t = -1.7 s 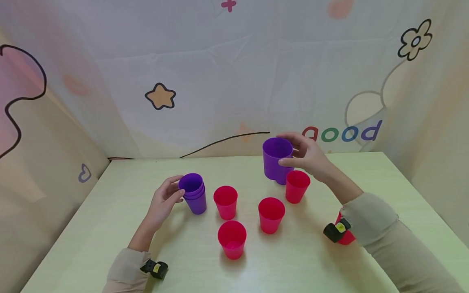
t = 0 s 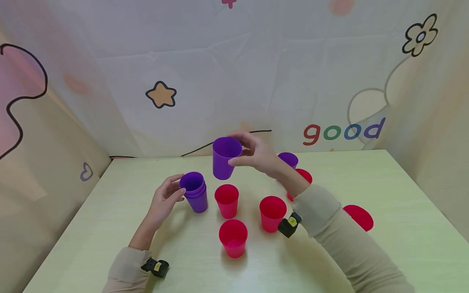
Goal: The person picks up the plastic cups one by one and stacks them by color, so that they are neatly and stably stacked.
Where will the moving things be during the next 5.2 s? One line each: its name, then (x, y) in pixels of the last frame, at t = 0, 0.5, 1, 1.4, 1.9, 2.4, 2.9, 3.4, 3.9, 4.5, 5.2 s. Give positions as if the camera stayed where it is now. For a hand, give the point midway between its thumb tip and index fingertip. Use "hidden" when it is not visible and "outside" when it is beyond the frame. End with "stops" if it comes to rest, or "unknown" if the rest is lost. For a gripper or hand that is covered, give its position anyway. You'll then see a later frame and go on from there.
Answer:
purple plastic cup: (226, 157) (213, 160) (202, 163) (195, 166) (192, 170) (191, 174) (190, 177) stops
right hand: (231, 151) (219, 153) (209, 155) (201, 159) (197, 163) (196, 169) (195, 174) (197, 176) (199, 174) (210, 171) (239, 164)

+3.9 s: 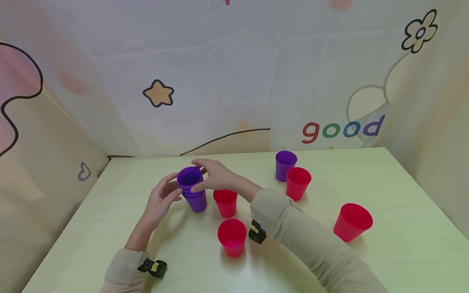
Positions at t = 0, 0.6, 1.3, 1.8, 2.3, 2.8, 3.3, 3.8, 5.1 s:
right hand: (197, 173) (208, 170) (237, 163) (254, 155) (270, 146) (280, 139) (281, 143) (282, 149) (286, 153)

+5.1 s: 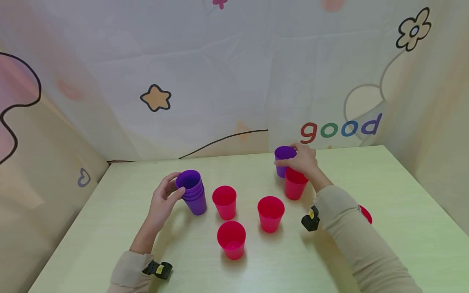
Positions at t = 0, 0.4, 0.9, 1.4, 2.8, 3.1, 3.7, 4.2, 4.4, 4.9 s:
purple plastic cup: (284, 160) (287, 153) (284, 149) (282, 148) (245, 147) (234, 147) (215, 150) (204, 155) (199, 157) (192, 162)
right hand: (284, 154) (285, 145) (285, 139) (282, 139) (245, 138) (234, 139) (217, 143) (208, 147) (205, 149) (198, 153)

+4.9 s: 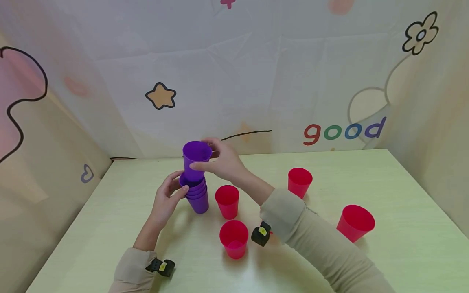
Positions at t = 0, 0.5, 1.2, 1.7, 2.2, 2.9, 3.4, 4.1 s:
purple plastic cup: (196, 160) (194, 166) (192, 175) stops
right hand: (202, 152) (199, 160) (199, 167) (202, 167) (217, 168) (244, 175) (268, 180) (310, 188)

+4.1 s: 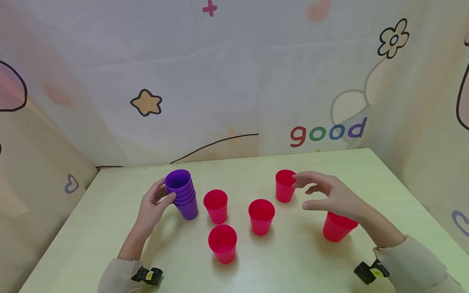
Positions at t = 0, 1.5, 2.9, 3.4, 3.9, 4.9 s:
red plastic cup: (224, 243) (224, 243) (224, 243) (224, 244) (228, 243) (267, 221)
left hand: (179, 183) (170, 190) (226, 232) (227, 234) (231, 233) (266, 212)
right hand: (295, 188) (339, 211) stops

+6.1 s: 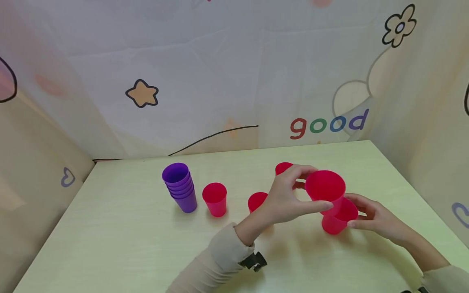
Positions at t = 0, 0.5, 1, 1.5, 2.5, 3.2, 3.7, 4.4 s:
red plastic cup: (325, 192) (339, 192) (341, 196) (343, 201) (343, 209) stops
left hand: (321, 184) (334, 182) (336, 186) (336, 192) (333, 197) (317, 199) (302, 199) (274, 196)

